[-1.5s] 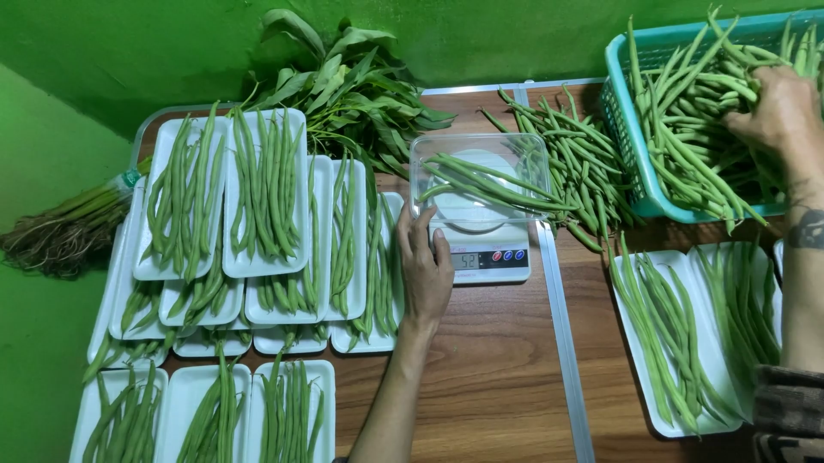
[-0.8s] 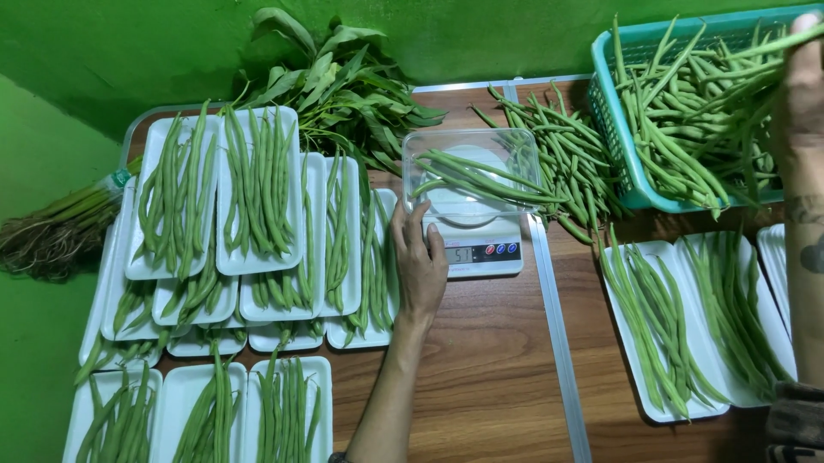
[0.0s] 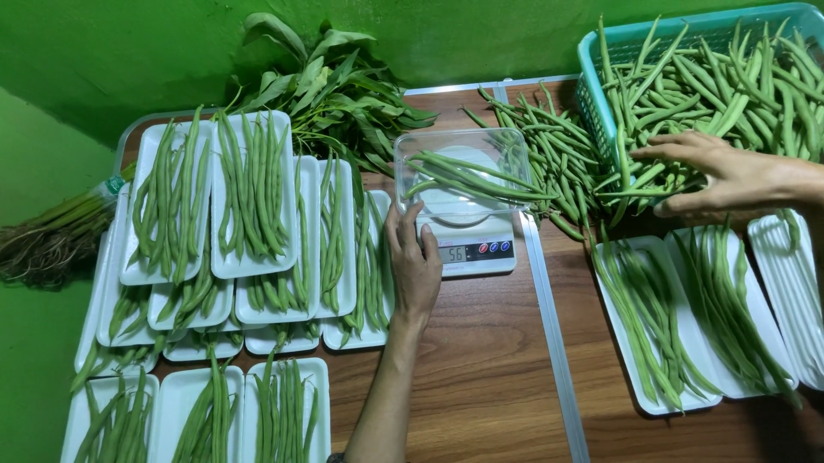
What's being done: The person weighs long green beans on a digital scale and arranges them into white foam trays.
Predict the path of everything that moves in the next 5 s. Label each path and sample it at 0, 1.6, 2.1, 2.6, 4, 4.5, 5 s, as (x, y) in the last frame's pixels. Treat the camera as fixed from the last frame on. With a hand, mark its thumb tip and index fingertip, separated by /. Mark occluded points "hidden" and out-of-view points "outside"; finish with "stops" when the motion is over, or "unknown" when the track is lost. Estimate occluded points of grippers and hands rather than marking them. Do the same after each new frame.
long green bean: hidden hidden hidden (698, 227) (738, 206) (773, 199) (729, 239)

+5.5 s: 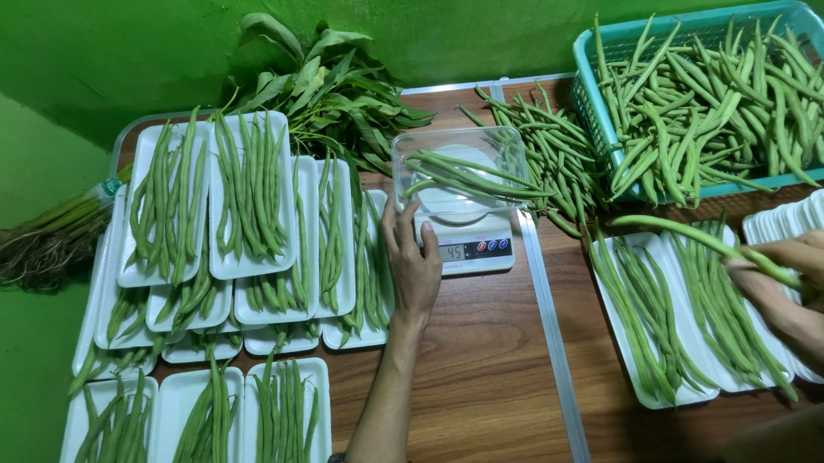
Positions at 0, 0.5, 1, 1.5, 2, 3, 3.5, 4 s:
long green bean: (689, 233) (450, 201) (441, 220) (488, 225) (464, 215) hidden hidden (446, 221)
long green bean: (772, 268) (521, 208) (548, 204) (544, 198) (568, 207) (480, 238) (445, 264) (445, 189)
left hand: (425, 224)/(421, 204) (435, 208)/(432, 177) (400, 206)/(315, 188) (477, 232)/(485, 258) (426, 227)/(430, 215) (435, 220)/(447, 203) (460, 226)/(464, 220) (388, 202)/(367, 178)
right hand: (730, 266)/(729, 247) (497, 217)/(502, 248) (508, 216)/(499, 213) (493, 209)/(499, 214) (531, 232)/(519, 206) (479, 200)/(461, 182) (472, 213)/(453, 182) (478, 212)/(474, 199)

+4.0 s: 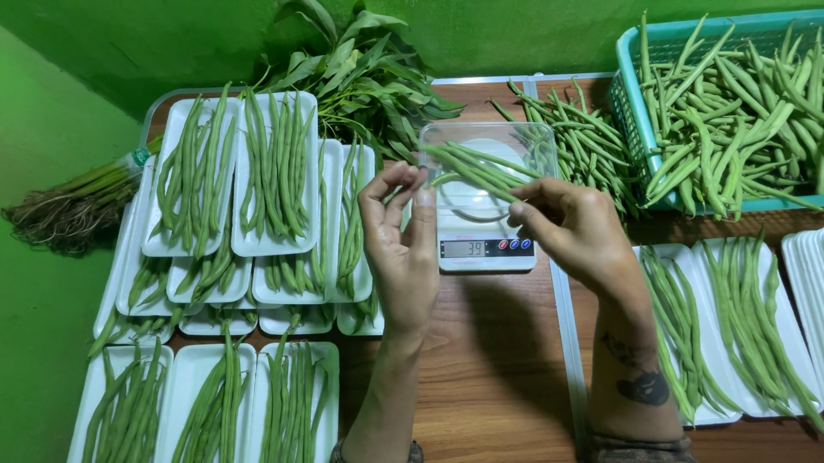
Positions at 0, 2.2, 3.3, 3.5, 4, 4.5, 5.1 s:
long green bean: (482, 184) (503, 191) stops
long green bean: hidden (717, 168) (581, 183) (549, 184) (506, 157) (504, 173) hidden
left hand: (427, 193)/(407, 167) (431, 195)/(425, 170) (507, 246)/(514, 217) (474, 224)/(476, 201) (425, 197)/(391, 161) (428, 200)/(407, 167) (427, 200)/(414, 169)
right hand: (513, 211)/(508, 197) (783, 153)/(809, 146) (682, 130)/(687, 132) (632, 158)/(626, 148) (555, 176)/(560, 160) (619, 150)/(626, 138) (690, 155)/(688, 139)

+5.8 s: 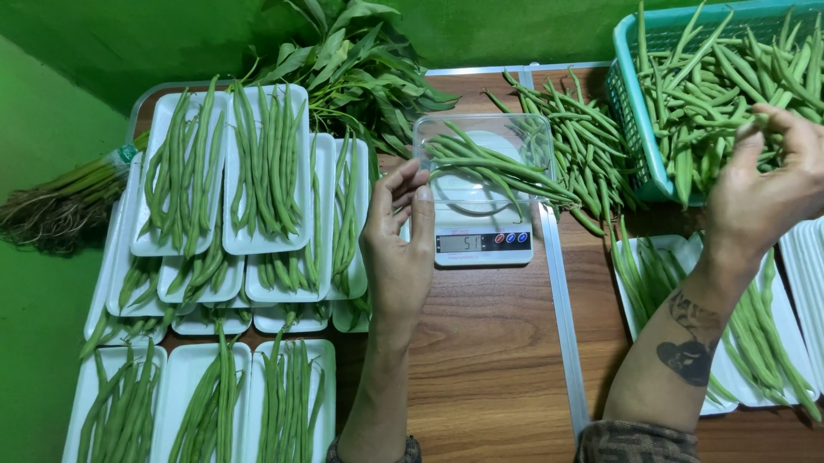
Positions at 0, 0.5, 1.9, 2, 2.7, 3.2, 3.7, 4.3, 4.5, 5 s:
long green bean: (753, 125) (747, 156) (434, 195) (455, 201) (468, 188) (486, 170) (486, 170) hidden hidden hidden
left hand: (426, 197)/(415, 165) (451, 200)/(453, 174) (464, 204)/(466, 193) (442, 199)/(439, 186) (414, 191)/(392, 181) (406, 186)/(361, 153) (409, 188)/(366, 158) (415, 189)/(374, 157) stops
right hand: (756, 128)/(760, 108) (813, 148)/outside (528, 241)/(526, 224) (547, 243)/(538, 220) (540, 197)/(538, 186) (571, 144)/(583, 124) (621, 134)/(625, 122) (731, 132)/(720, 112) (704, 149)/(687, 105) (725, 99)/(717, 89)

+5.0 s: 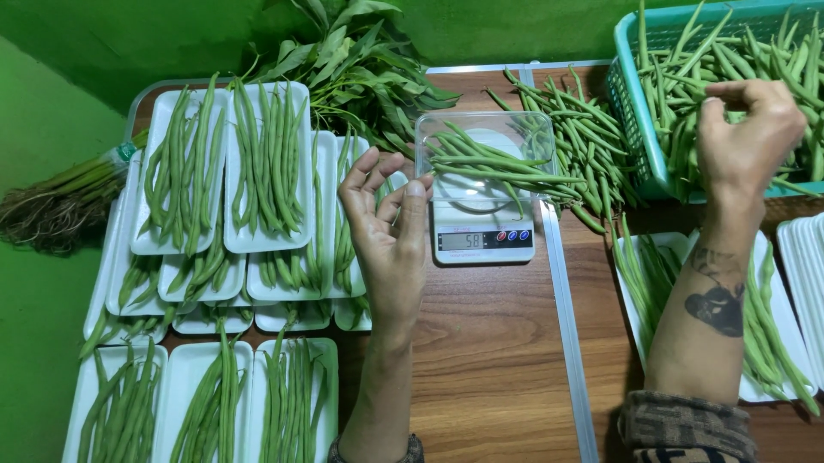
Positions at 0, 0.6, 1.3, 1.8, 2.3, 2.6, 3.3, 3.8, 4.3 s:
long green bean: (711, 93) (569, 204) (506, 193) (512, 146) (512, 146) (512, 146) hidden hidden hidden
long green bean: hidden hidden hidden hidden hidden hidden (531, 146) (696, 113) (755, 87)
left hand: (416, 188)/(378, 156) (501, 213)/(508, 188) (446, 201)/(443, 172) (425, 191)/(401, 151) (426, 193)/(411, 156) stops
right hand: (723, 99)/(716, 89) (616, 179)/(615, 164) (581, 212)/(573, 192) (582, 144)/(592, 119) (574, 154)/(577, 140) (564, 185)/(548, 158) (563, 133)/(557, 128) (798, 122)/(786, 98) (781, 113)/(787, 103)

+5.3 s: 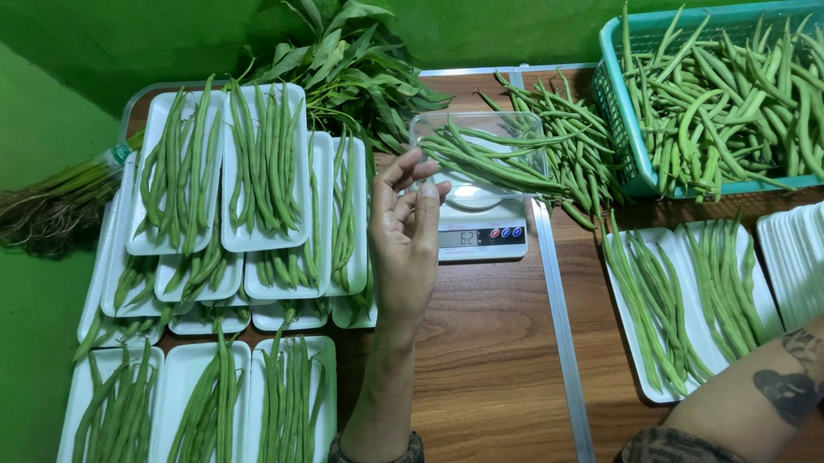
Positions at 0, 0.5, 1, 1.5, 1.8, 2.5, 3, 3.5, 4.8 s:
bunch of long green beans: (491, 161) (491, 161) (491, 161) (491, 161) (491, 161) (482, 160) (514, 125) (458, 194) (476, 204)
white foam tray: hidden hidden (781, 78) (436, 147) (390, 184) (393, 202) (431, 202) (463, 201) (478, 207)
left hand: (429, 189)/(417, 154) (431, 188)/(420, 154) (473, 191)/(456, 154) (406, 175)/(413, 183) (332, 178)/(333, 176) (351, 176)/(357, 172) (394, 183)/(400, 174) (400, 171)/(436, 163) (450, 188)/(438, 202)

